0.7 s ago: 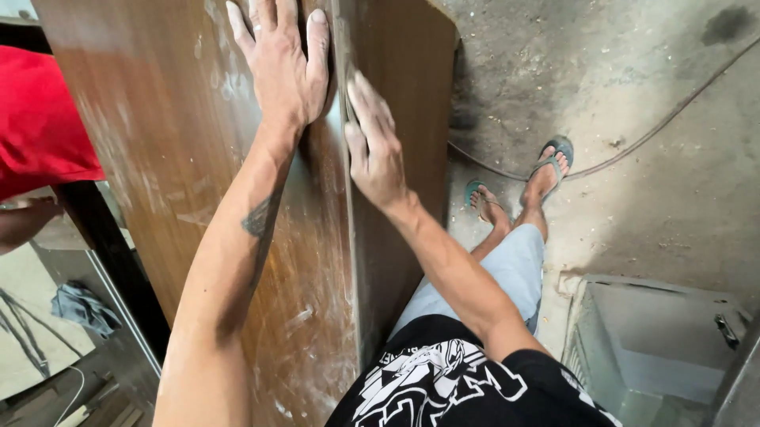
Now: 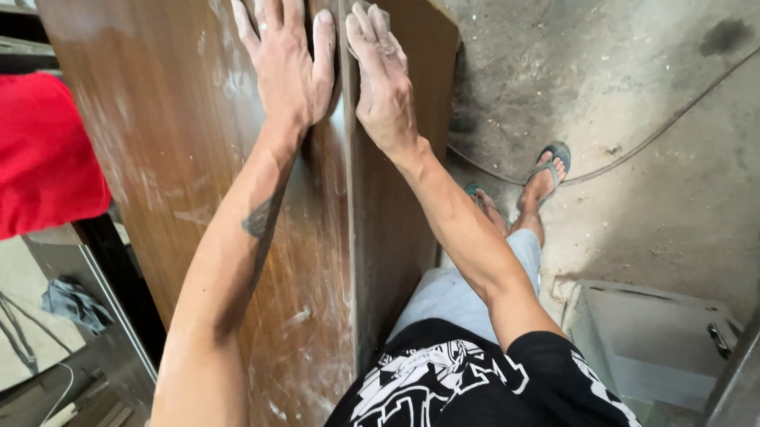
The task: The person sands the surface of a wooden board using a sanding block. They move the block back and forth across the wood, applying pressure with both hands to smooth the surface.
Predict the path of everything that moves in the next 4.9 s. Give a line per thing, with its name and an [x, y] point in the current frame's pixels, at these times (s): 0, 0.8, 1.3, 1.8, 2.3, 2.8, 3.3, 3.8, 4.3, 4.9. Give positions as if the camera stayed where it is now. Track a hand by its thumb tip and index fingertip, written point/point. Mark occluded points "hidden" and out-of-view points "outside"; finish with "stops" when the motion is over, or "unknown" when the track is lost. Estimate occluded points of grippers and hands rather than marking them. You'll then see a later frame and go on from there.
folded grey sandpaper: [354, 36] [360, 81] [381, 70] [372, 88] [371, 62] [369, 46] [370, 29] [369, 37] [369, 56] [374, 128]
right hand: [370, 66]/[353, 25] [356, 115]/[354, 65] [367, 53]/[383, 37] [356, 49]/[359, 43] [350, 23]/[352, 26] [352, 3]/[356, 8] outside outside outside/[354, 3] [354, 89]/[370, 88]

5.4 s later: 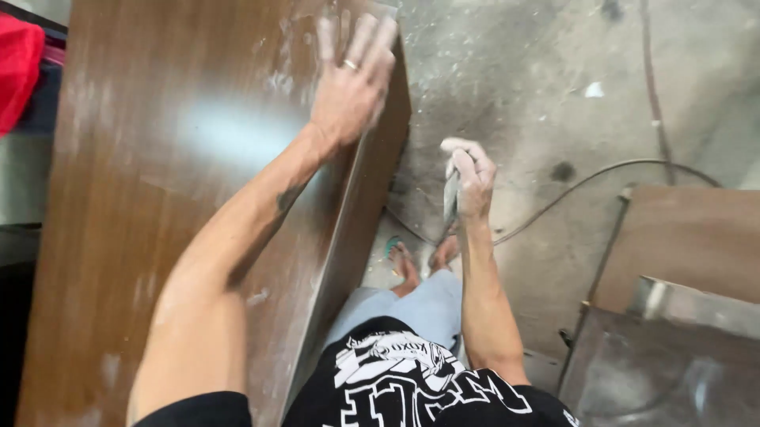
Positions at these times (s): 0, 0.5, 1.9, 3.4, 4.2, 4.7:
folded grey sandpaper: [452, 190] [430, 249] [377, 275] [371, 283] [366, 280] [405, 258]
left hand: [390, 87]/[391, 50] [399, 203]/[405, 199] [356, 236]/[358, 226] [362, 252]/[356, 242] [372, 253]/[373, 229] [387, 278]/[395, 255]
right hand: [461, 150]/[443, 143] [408, 203]/[407, 171] [348, 232]/[347, 215] [346, 240]/[340, 215] [342, 235]/[337, 219] [394, 206]/[384, 206]

